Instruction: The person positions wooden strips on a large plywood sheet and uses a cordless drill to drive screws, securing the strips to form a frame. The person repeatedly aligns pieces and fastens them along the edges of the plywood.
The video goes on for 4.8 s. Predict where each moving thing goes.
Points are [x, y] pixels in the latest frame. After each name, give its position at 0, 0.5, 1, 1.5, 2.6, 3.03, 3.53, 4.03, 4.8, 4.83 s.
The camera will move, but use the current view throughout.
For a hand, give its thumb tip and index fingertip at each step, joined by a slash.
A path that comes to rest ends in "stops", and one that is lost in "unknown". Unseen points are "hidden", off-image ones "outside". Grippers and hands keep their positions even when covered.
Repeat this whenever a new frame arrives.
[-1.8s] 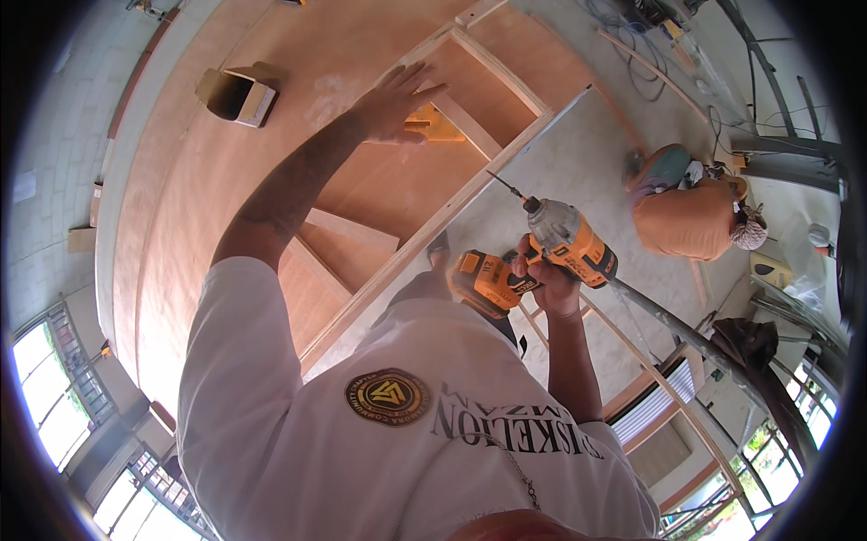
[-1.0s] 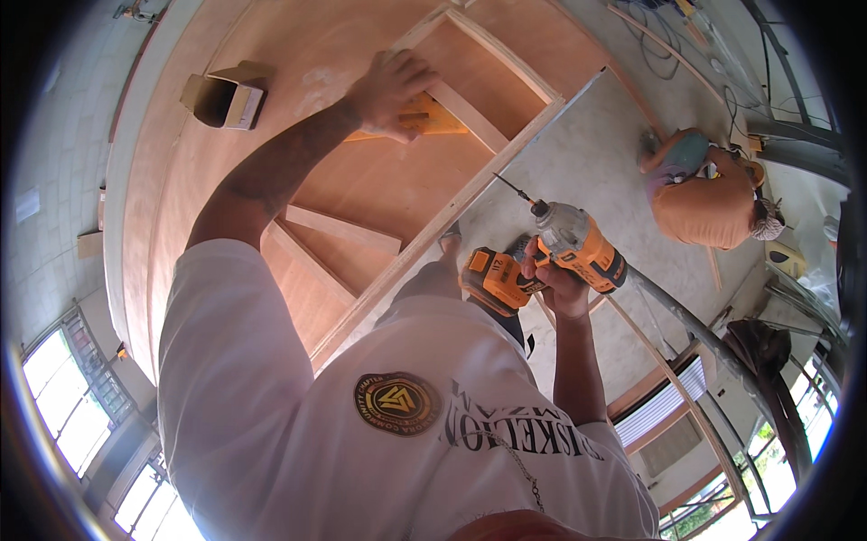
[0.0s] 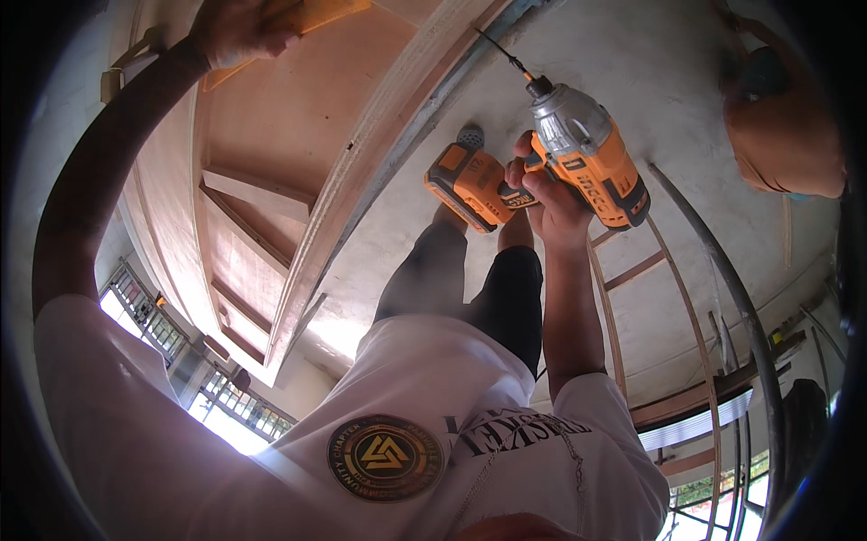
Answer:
orange cordless drill: [583, 153] [582, 157] [580, 157] [577, 155] [587, 160] [590, 161] [593, 160] [596, 160] [582, 186] [583, 188]
left hand: [290, 52]/outside [335, 34]/outside [340, 5]/outside stops
right hand: [528, 175]/[544, 127] [530, 176]/[544, 128] [524, 174]/[539, 124] [518, 175]/[530, 129] [526, 175]/[541, 133] [525, 175]/[544, 131] [529, 175]/[542, 135] [534, 175]/[544, 136] [549, 176]/[563, 151] [550, 175]/[564, 150]

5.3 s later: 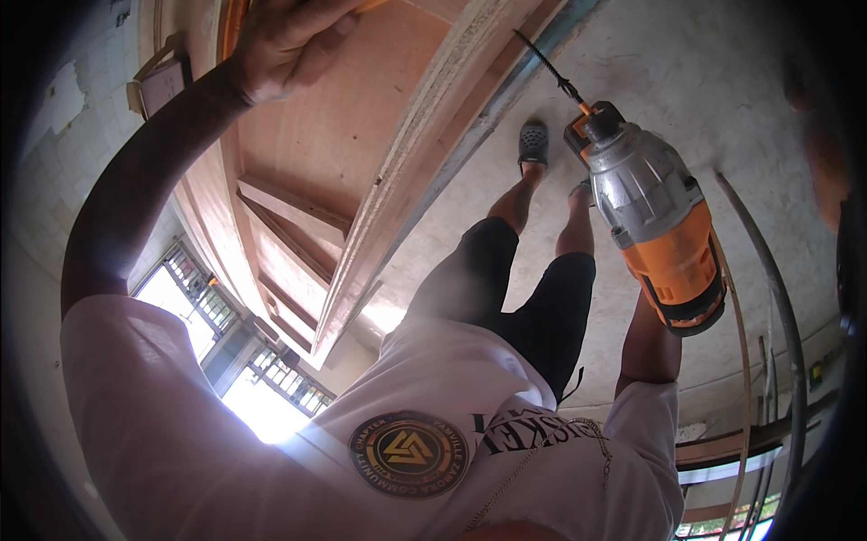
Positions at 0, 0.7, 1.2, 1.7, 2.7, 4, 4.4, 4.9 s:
orange cordless drill: [653, 216] [657, 219] [674, 216] [673, 214] [675, 224] [654, 214] [649, 224] [649, 214]
left hand: [344, 12]/outside [344, 11]/outside [345, 11]/outside [344, 13]/outside [350, 15]/outside [358, 29]/outside [346, 21]/outside [354, 27]/outside
right hand: [615, 195]/[635, 165] [624, 204]/[649, 170] [639, 211]/[667, 181] [631, 219]/[663, 175] [638, 209]/[672, 166] [602, 197]/[629, 147] [603, 188]/[634, 150] [599, 187]/[628, 143]

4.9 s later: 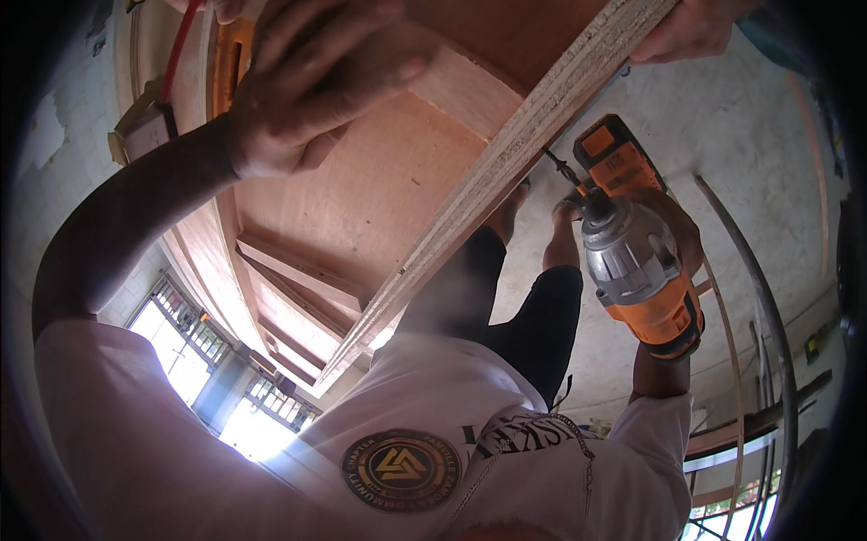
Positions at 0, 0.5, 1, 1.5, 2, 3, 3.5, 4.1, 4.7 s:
orange cordless drill: [638, 268] [630, 268] [630, 267] [623, 262] [621, 261] [621, 254] [626, 260] [624, 256] [645, 282]
left hand: [355, 95]/[407, 66] [356, 102]/[408, 71] [363, 112]/[413, 75] [358, 106]/[406, 76] [370, 110]/[419, 80] [410, 86]/[449, 33] [418, 93]/[461, 42] [436, 79]/[472, 21] [576, 79]/[562, 19]
right hand: [593, 244]/[621, 205] [589, 237]/[620, 192] [595, 229]/[621, 186] [600, 233]/[615, 188] [596, 225]/[606, 178] [610, 232]/[614, 174] [608, 239]/[617, 175] [611, 243]/[632, 196] [625, 296]/[635, 293]

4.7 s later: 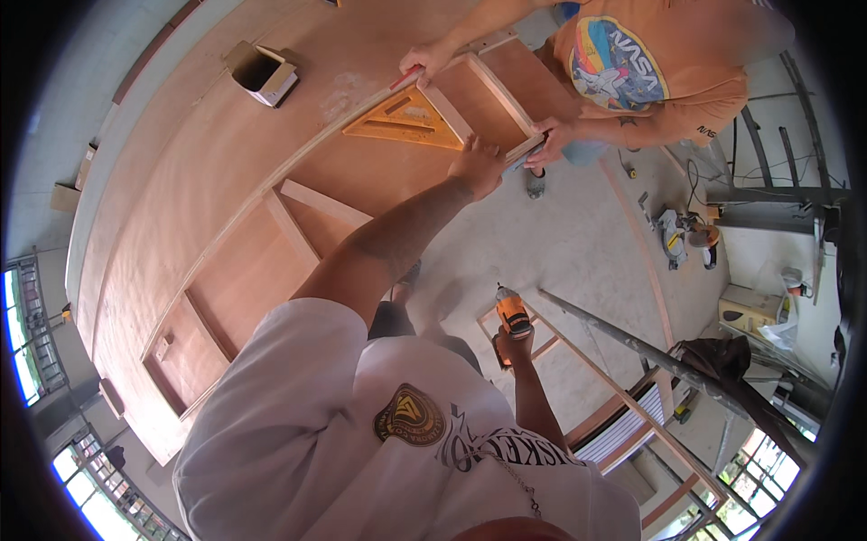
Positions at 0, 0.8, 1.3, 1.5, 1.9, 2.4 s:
orange cordless drill: [512, 315] [513, 321] [511, 321] [503, 320] [499, 318] [488, 325]
short wooden strip: [327, 204] [328, 208] [343, 251] [328, 280] [224, 265] [189, 195]
left hand: [494, 177]/[496, 155] [352, 218]/[357, 190] [355, 240]/[352, 226] [340, 268]/[338, 263] [239, 239]/[234, 227] [213, 167]/[202, 157]
right hand: [500, 327]/[506, 325] [509, 336]/[512, 331] [501, 335]/[502, 334] [497, 336]/[497, 333] [501, 332]/[501, 326] [481, 342]/[489, 336]

